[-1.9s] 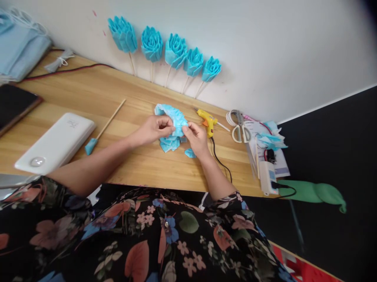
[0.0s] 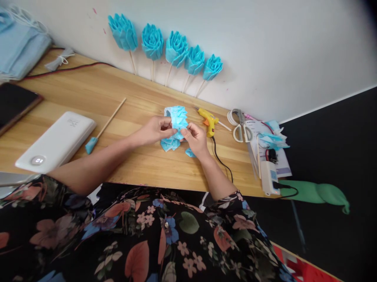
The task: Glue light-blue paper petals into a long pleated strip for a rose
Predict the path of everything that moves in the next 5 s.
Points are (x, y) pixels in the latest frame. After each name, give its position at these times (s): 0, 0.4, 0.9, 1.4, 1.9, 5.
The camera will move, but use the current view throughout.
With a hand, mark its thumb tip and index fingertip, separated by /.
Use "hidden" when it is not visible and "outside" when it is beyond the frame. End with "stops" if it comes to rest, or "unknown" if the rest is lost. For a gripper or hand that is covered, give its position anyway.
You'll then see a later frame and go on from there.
light-blue pleated petal strip: (178, 117) (178, 119) (181, 118) (186, 120) (188, 117) (173, 107)
left hand: (182, 134)/(173, 133) (176, 134)/(166, 134) (178, 129)/(170, 131) (175, 123)/(168, 128) unknown
right hand: (179, 128)/(183, 135) (178, 128)/(184, 137) (178, 129)/(180, 136) (184, 124)/(185, 133) (207, 112)/(197, 124) (176, 109)/(180, 124)

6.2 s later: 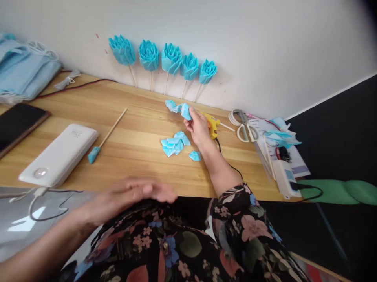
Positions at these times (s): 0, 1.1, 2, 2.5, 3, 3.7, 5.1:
light-blue pleated petal strip: (180, 109) (181, 110) (186, 112) (184, 113) (181, 122) (181, 119) (182, 117)
left hand: (158, 183)/(173, 190) (182, 99)/(182, 94) (189, 95)/(186, 100) (183, 88)/(183, 96) (190, 100)/(183, 103) (184, 100)/(179, 102) (182, 102)/(177, 105)
right hand: (191, 99)/(187, 116) (203, 100)/(185, 110) (202, 98)/(191, 108) (193, 84)/(193, 100) (189, 93)/(191, 106) (193, 96)/(190, 91) (194, 96)/(191, 91)

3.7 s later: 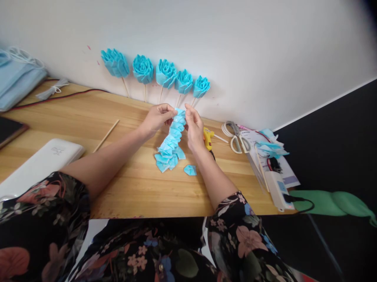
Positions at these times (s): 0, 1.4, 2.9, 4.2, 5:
light-blue pleated petal strip: (176, 132) (176, 130) (175, 128) (180, 124) (179, 123)
left hand: (178, 113)/(173, 116) (176, 115)/(172, 118) (179, 116)/(172, 119) (180, 121)/(175, 121) (180, 121)/(173, 123)
right hand: (187, 110)/(184, 104) (188, 109)/(185, 103) (182, 115)/(182, 110) (187, 117)/(182, 120) (182, 119)/(180, 117)

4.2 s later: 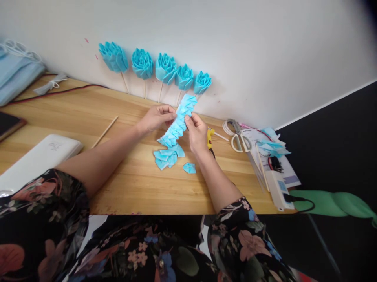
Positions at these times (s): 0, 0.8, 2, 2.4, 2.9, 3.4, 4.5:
light-blue pleated petal strip: (180, 121) (178, 120) (177, 119) (177, 117) (179, 118) (181, 117) (178, 114)
left hand: (179, 118)/(174, 118) (179, 118)/(172, 120) (179, 115)/(170, 119) (179, 108)/(169, 116) (178, 116)/(171, 118) (182, 112)/(173, 121) (179, 112)/(170, 115)

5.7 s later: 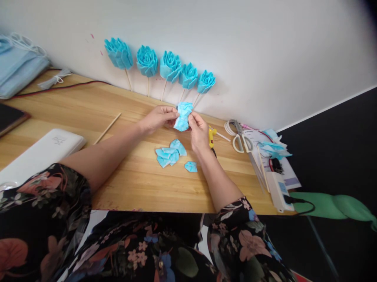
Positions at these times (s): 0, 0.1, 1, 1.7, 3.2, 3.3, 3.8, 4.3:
light-blue pleated petal strip: (184, 114) (183, 112) (182, 109) (182, 109) (175, 113) (175, 113) (168, 110) (163, 121)
left hand: (183, 115)/(176, 120) (182, 112)/(174, 117) (185, 117)/(174, 121) (184, 110)/(175, 118) (163, 90)/(173, 111) (163, 90)/(172, 110) (159, 92)/(168, 103) (149, 98)/(163, 112)
right hand: (189, 112)/(184, 112) (191, 112)/(185, 109) (182, 116)/(183, 111) (186, 114)/(184, 109) (177, 118)/(175, 115) (176, 119)/(175, 115) (170, 125)/(168, 121) (166, 131)/(164, 125)

